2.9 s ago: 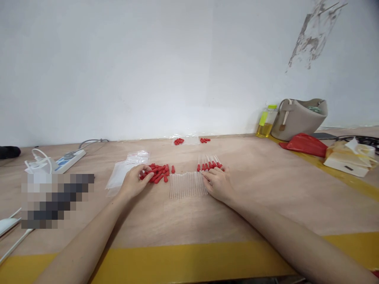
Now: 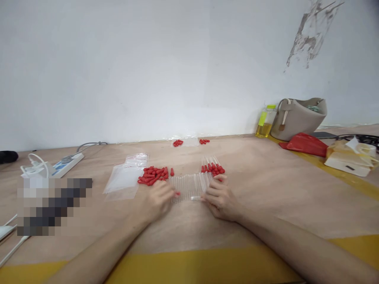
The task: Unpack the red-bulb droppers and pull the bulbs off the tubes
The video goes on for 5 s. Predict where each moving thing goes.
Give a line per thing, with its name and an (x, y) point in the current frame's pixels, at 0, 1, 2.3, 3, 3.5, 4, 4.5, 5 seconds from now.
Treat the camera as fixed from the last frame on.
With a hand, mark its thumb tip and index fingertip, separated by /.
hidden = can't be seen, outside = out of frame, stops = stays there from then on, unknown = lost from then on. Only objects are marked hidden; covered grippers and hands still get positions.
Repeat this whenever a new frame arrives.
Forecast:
red rubber bulb: (177, 193) (137, 171) (138, 177) stops
clear dropper tube: (197, 198) (207, 181) hidden hidden hidden hidden hidden hidden
red rubber bulb: (203, 169) (203, 169) (203, 169) (203, 169) (202, 159) (183, 189) (185, 198) (184, 201)
clear dropper tube: hidden hidden hidden hidden (206, 156) (196, 183) (193, 199) (193, 202)
left hand: (171, 193)/(175, 194) (143, 172)/(139, 171) (134, 170)/(132, 168) (214, 172)/(208, 162) (206, 163)/(204, 158) (179, 194)/(181, 191) (184, 200)/(188, 197) (180, 203)/(184, 203)
right hand: (205, 194)/(207, 199) (210, 182)/(210, 181) (220, 172)/(219, 171) (223, 172)/(221, 176) (223, 172)/(221, 175) (204, 191)/(202, 174) (198, 199)/(195, 199) (199, 202)/(199, 204)

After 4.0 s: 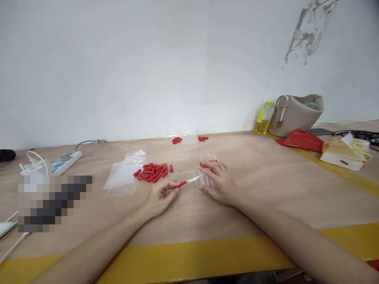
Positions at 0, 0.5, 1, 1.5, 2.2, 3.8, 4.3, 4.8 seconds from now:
red rubber bulb: (182, 184) (184, 192) (182, 196) (155, 184) (132, 174) hidden hidden hidden
clear dropper tube: (194, 178) (192, 193) (192, 196) (206, 164) (200, 179) hidden hidden hidden
red rubber bulb: hidden (201, 165) (201, 165) (201, 165) (201, 165) (200, 164) (183, 171) (180, 190)
clear dropper tube: hidden hidden hidden hidden hidden hidden (194, 169) (189, 190)
left hand: (178, 189)/(180, 186) (183, 195)/(186, 192) (179, 197)/(183, 197) unknown
right hand: (202, 185)/(200, 169) (196, 193)/(193, 193) (197, 196)/(197, 198) (212, 165)/(206, 164) (196, 180)/(196, 177) (207, 174)/(217, 154) (205, 177)/(209, 158) (195, 190)/(191, 188)

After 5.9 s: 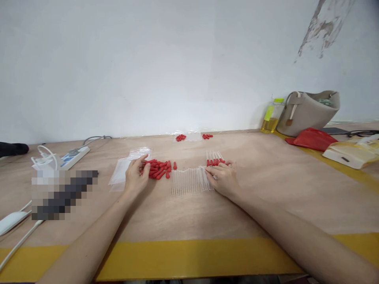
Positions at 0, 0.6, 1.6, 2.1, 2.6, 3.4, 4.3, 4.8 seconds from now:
clear dropper tube: (205, 171) (205, 180) hidden hidden hidden hidden hidden hidden
red rubber bulb: (208, 163) (208, 163) (208, 163) (200, 151) (180, 183) (184, 193) (141, 158) (146, 163)
clear dropper tube: hidden hidden hidden (201, 144) (192, 181) (193, 193) (195, 171) (194, 178)
left hand: (148, 164)/(148, 156) (162, 171)/(162, 169) (204, 156)/(201, 155) (204, 147)/(203, 148) (178, 184)/(177, 185) (186, 194)/(183, 193) (141, 163)/(138, 154) (147, 166)/(145, 159)
right hand: (208, 171)/(206, 172) (199, 181)/(201, 175) (221, 167)/(226, 176) (221, 167)/(223, 175) (199, 186)/(195, 178) (197, 192)/(197, 194) (196, 175)/(197, 177) (185, 188)/(194, 183)

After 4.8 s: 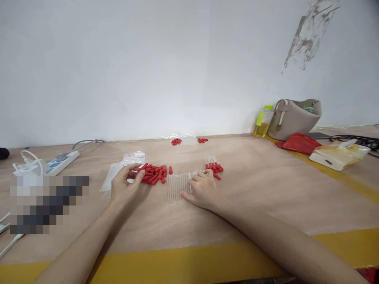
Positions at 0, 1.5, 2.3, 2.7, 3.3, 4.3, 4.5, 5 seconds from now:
red rubber bulb: hidden hidden (219, 166) (217, 164) (215, 160) (213, 176) (225, 162) (228, 172)
clear dropper tube: hidden hidden (216, 158) (214, 158) (209, 153) (168, 182) (171, 173) (170, 181)
left hand: (143, 171)/(140, 164) (140, 164)/(138, 169) (159, 173)/(158, 174) (170, 186)/(171, 185) (171, 186)/(172, 185) (165, 186)/(169, 184) (163, 181)/(170, 174) (167, 184)/(172, 183)
right hand: (181, 193)/(190, 188) (207, 185)/(205, 177) (225, 167)/(223, 168) (217, 164)/(219, 166) (218, 162)/(217, 165) (212, 176)/(212, 180) (225, 163)/(222, 163) (225, 176)/(226, 175)

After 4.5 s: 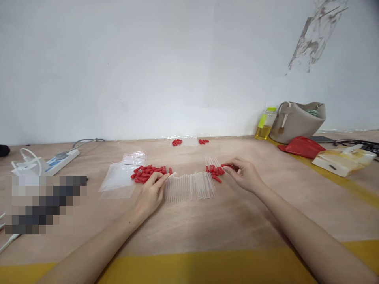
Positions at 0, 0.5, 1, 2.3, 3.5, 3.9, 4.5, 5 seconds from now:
red rubber bulb: (226, 165) (229, 175) hidden hidden hidden hidden hidden hidden
clear dropper tube: (171, 175) (170, 183) (170, 189) hidden hidden hidden hidden hidden
red rubber bulb: hidden hidden (221, 172) (213, 169) (194, 200) (227, 161) (230, 172) hidden
clear dropper tube: hidden hidden hidden (200, 161) (185, 200) (161, 173) (168, 183) (168, 189)
left hand: (162, 183)/(169, 176) (167, 186)/(172, 185) (174, 197)/(176, 189) (168, 187)/(169, 175) (176, 198)/(179, 199) (154, 180)/(160, 173) (166, 188)/(170, 184) (171, 196)/(170, 182)
right hand: (226, 166)/(223, 166) (226, 179)/(226, 179) (221, 177)/(223, 181) (218, 170)/(215, 169) (199, 199)/(200, 202) (228, 164)/(224, 160) (228, 177)/(229, 176) (225, 171)/(227, 173)

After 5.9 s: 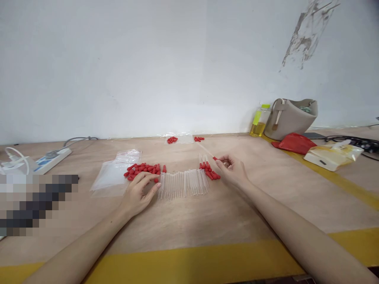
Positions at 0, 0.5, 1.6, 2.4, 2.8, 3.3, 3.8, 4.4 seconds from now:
red rubber bulb: (216, 159) (190, 188) (223, 159) (221, 171) hidden hidden hidden hidden
clear dropper tube: (205, 150) (179, 190) (164, 170) (164, 184) hidden hidden hidden hidden
red-bulb dropper: hidden hidden hidden hidden hidden (209, 164) (207, 162) (183, 189)
left hand: (157, 184)/(159, 177) (174, 190)/(177, 188) (153, 177)/(160, 168) (171, 195)/(173, 183) (164, 202)/(172, 184) (164, 203)/(170, 183) (159, 195)/(163, 174) (174, 196)/(180, 188)
right hand: (218, 161)/(218, 161) (192, 191)/(191, 189) (223, 161)/(219, 157) (217, 170)/(218, 173) (218, 167)/(218, 171) (211, 163)/(215, 165) (208, 160)/(212, 167) (192, 189)/(187, 185)

